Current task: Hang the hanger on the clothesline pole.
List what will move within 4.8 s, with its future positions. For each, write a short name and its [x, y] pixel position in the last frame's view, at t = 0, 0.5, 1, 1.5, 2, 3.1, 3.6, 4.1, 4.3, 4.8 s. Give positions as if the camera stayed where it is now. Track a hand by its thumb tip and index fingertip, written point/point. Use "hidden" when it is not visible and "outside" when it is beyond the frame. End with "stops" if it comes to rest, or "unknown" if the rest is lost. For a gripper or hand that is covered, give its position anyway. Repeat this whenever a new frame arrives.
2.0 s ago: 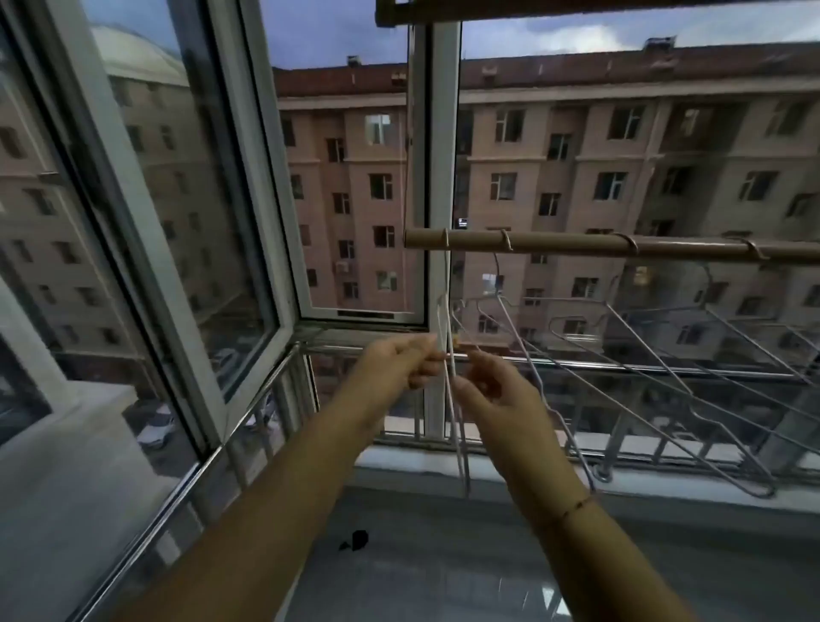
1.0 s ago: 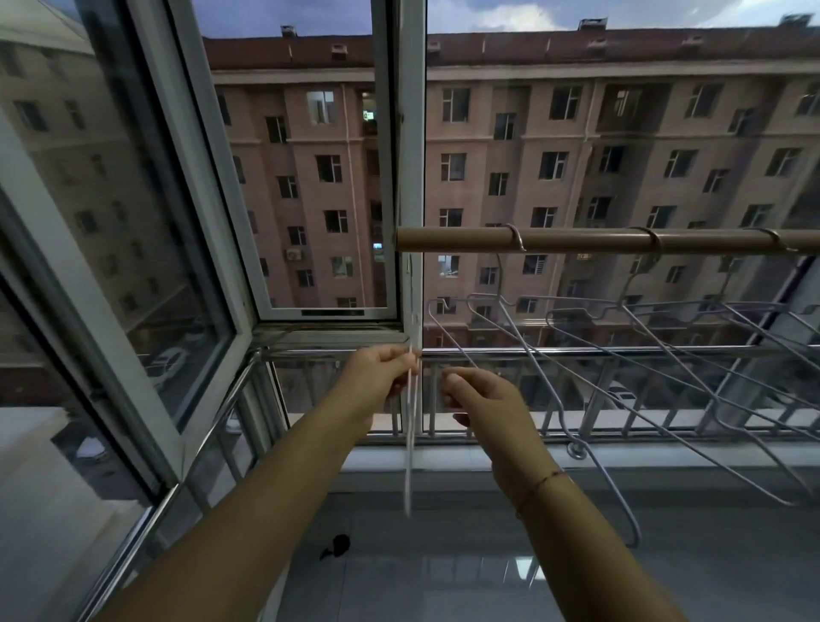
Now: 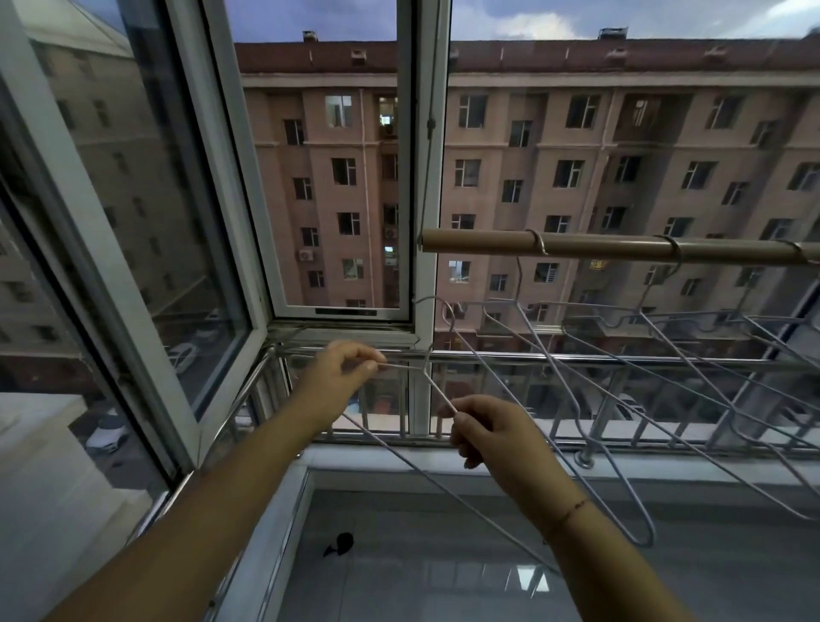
white wire hanger: [416, 410] [479, 389] [451, 394] [433, 385] [472, 373] stops
pale lavender wire hanger: [545, 391] [545, 391] [545, 391] [545, 391] [556, 375] [515, 462] [596, 476] [613, 417] [586, 408] [551, 387]
left hand: [372, 359]/[383, 357] [464, 312]/[475, 326] [433, 304]/[448, 313] [462, 254]/[441, 231] [544, 323]/[550, 328] [491, 439]/[514, 444] [580, 424]/[575, 442] [585, 297]/[603, 311] [560, 303]/[576, 315] [526, 286]/[488, 275]
right hand: [458, 413]/[437, 414] [474, 355]/[454, 344] [436, 340]/[413, 338] [533, 338]/[534, 300] [567, 381]/[554, 390] [556, 432]/[547, 418] [617, 458]/[603, 464] [611, 350]/[595, 342] [578, 345]/[562, 339] [603, 364]/[596, 355]

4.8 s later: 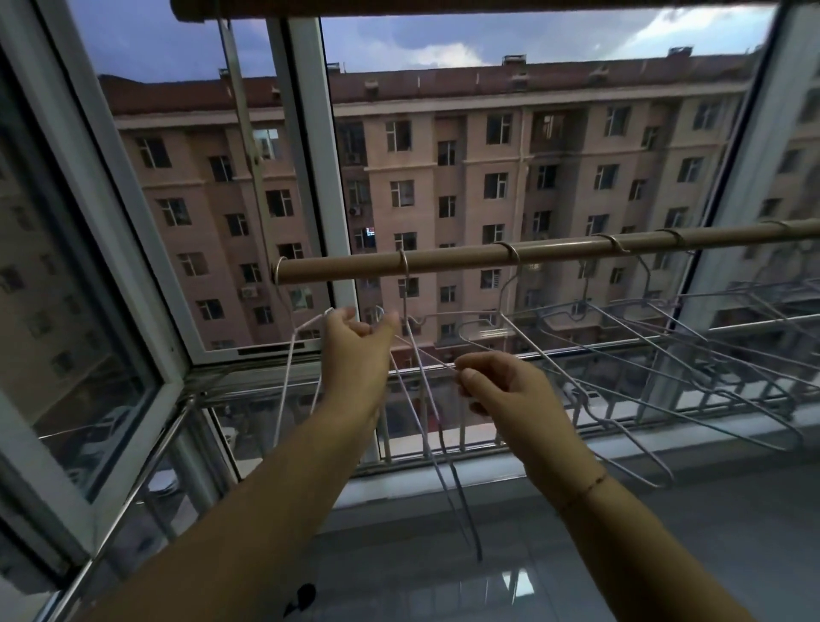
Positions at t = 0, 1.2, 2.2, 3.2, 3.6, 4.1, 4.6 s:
pale teal wire hanger: [641, 365] [645, 368] [579, 461] [715, 488] [694, 429] [679, 425] [656, 390]
left hand: [390, 305]/[360, 298] [622, 311]/[642, 310] [579, 441]/[575, 432] [682, 394]/[670, 396] [643, 337]/[660, 344] [631, 344]/[645, 344] [619, 314]/[624, 305]
right hand: [464, 371]/[455, 363] [683, 356]/[677, 365] [614, 420]/[595, 391] [703, 411]/[676, 411] [735, 418]/[712, 439] [721, 428]/[702, 440] [673, 380]/[657, 394]

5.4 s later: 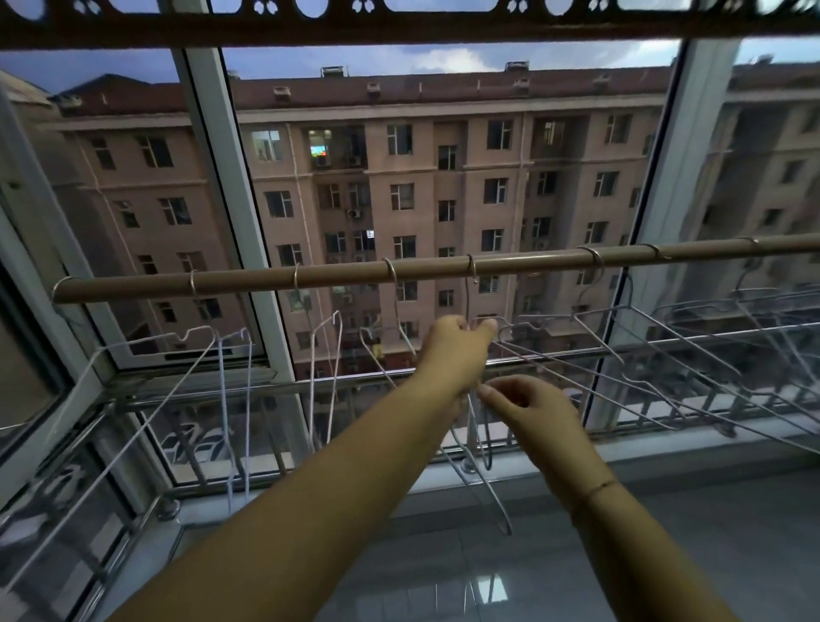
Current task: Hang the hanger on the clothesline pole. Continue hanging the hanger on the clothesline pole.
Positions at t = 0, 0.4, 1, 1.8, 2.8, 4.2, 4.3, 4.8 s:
lavender wire hanger: [477, 391] [485, 387] [525, 376] [521, 433] [594, 395] [608, 368] stops
pink wire hanger: hidden hidden [721, 367] [721, 367] [721, 367] [707, 360] [698, 373] [707, 359]
left hand: [490, 319]/[473, 318] [494, 345]/[499, 338] [494, 345]/[502, 339] [490, 425]/[493, 415] [563, 353]/[575, 350] [678, 303]/[638, 296] [664, 317]/[633, 317] [651, 303]/[659, 304]
right hand: [477, 385]/[475, 383] [484, 385]/[478, 395] [533, 370]/[528, 381] [540, 417]/[522, 397] [585, 396]/[570, 389] [726, 352]/[709, 340] [728, 362]/[708, 354] [719, 350]/[709, 354]

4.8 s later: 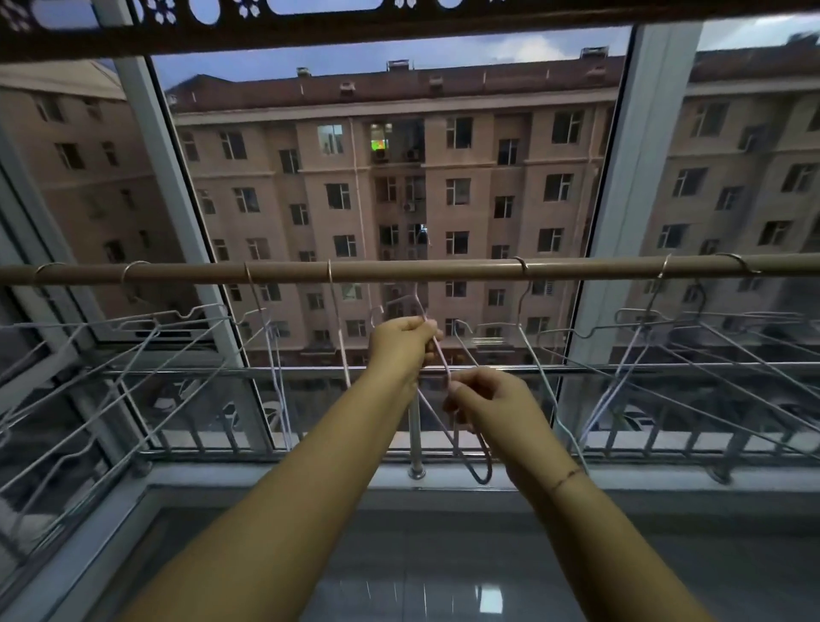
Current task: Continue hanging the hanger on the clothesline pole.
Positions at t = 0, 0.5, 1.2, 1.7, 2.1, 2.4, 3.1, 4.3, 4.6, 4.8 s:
pink wire hanger: [445, 391] [426, 486] [446, 503] [503, 470] [466, 418] [465, 420] [482, 399] stops
lavender wire hanger: [621, 372] [621, 372] [621, 372] [621, 372] [621, 372] [621, 372] [621, 372] [722, 402] [700, 403] [704, 409]
left hand: [428, 324]/[440, 325] [431, 441]/[446, 437] [410, 453]/[411, 447] [482, 402]/[495, 400] [449, 325]/[464, 325] [442, 338]/[454, 341] [594, 334]/[602, 325] [693, 351]/[707, 354] [685, 357]/[698, 360] [674, 358]/[683, 353]
right hand: [455, 382]/[441, 386] [481, 443]/[471, 435] [485, 479]/[482, 497] [489, 429]/[466, 428] [458, 380]/[436, 382] [446, 385]/[425, 391] [603, 385]/[647, 371] [735, 389]/[714, 381] [743, 376]/[728, 377] [705, 400]/[691, 401]

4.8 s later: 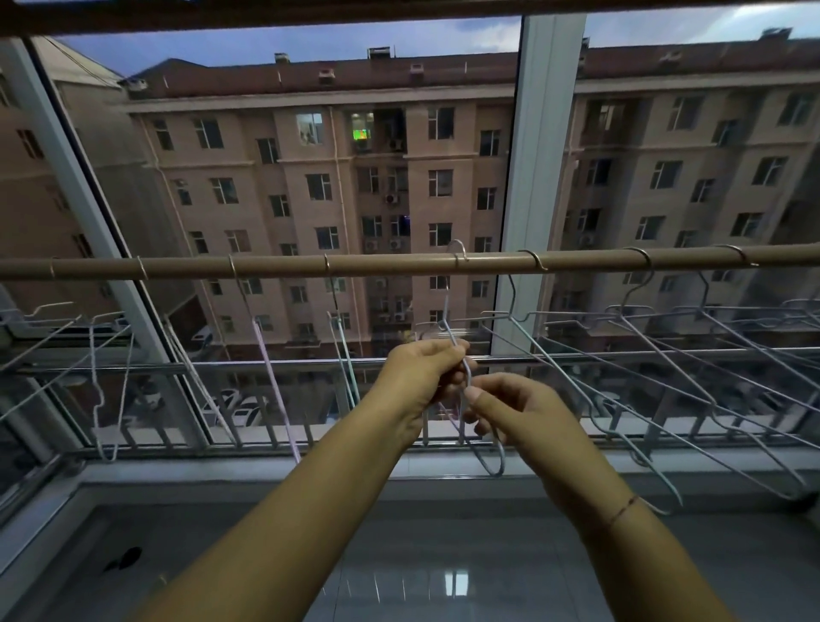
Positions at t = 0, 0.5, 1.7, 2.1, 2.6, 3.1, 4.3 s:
lavender wire hanger: [468, 398] [438, 377] [438, 433] [471, 425] [467, 387] [434, 378] [434, 378]
mint green wire hanger: [570, 391] [570, 391] [570, 391] [570, 391] [570, 391] [570, 391] [554, 397]
left hand: [459, 349]/[472, 344] [433, 333]/[443, 336] [398, 417]/[411, 412] [464, 373]/[475, 384] [451, 328]/[464, 335] [426, 345]/[409, 330] [536, 335]/[548, 326]
right hand: [462, 389]/[455, 390] [439, 352]/[427, 369] [485, 423]/[479, 435] [484, 407]/[468, 412] [459, 364]/[442, 363] [497, 374]/[485, 359] [561, 390]/[543, 389]

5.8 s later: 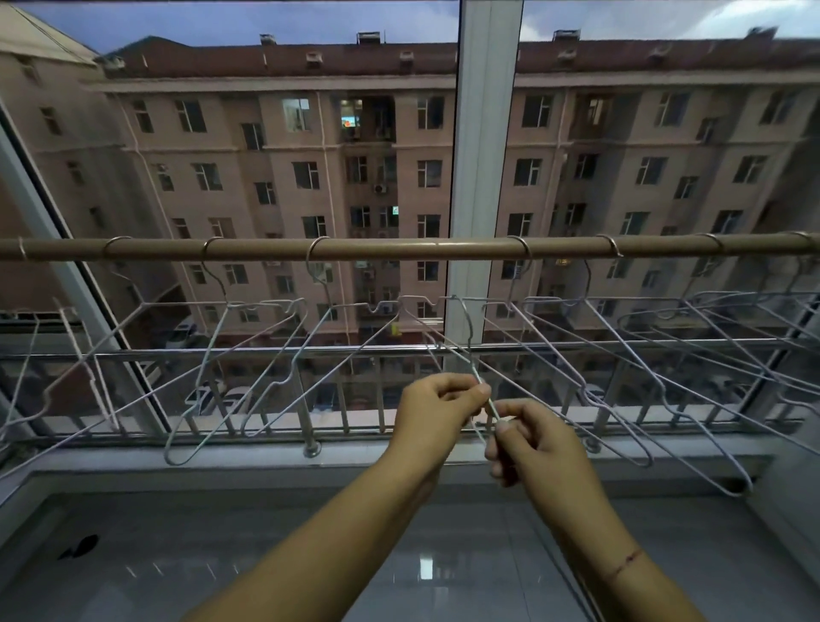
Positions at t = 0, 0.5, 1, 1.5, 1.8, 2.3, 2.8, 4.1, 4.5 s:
mint green wire hanger: [506, 455] [483, 394] [458, 401] [452, 375] stops
light purple wire hanger: [634, 378] [634, 378] [634, 378] [625, 370] [616, 391] [594, 360] [570, 425] [674, 447] [686, 422]
left hand: [485, 386]/[485, 384] [459, 304]/[466, 303] [437, 313]/[424, 302] [598, 314]/[592, 309] [621, 331]/[635, 333] [586, 289]/[603, 290] [584, 388]/[606, 391] [677, 374]/[687, 385] [684, 342]/[703, 347]
right hand: [496, 418]/[482, 413] [465, 330]/[450, 323] [451, 341]/[444, 333] [653, 354]/[647, 343] [665, 382]/[652, 385] [632, 354]/[617, 347] [629, 376]/[612, 363] [701, 410]/[682, 403] [715, 392]/[690, 389]

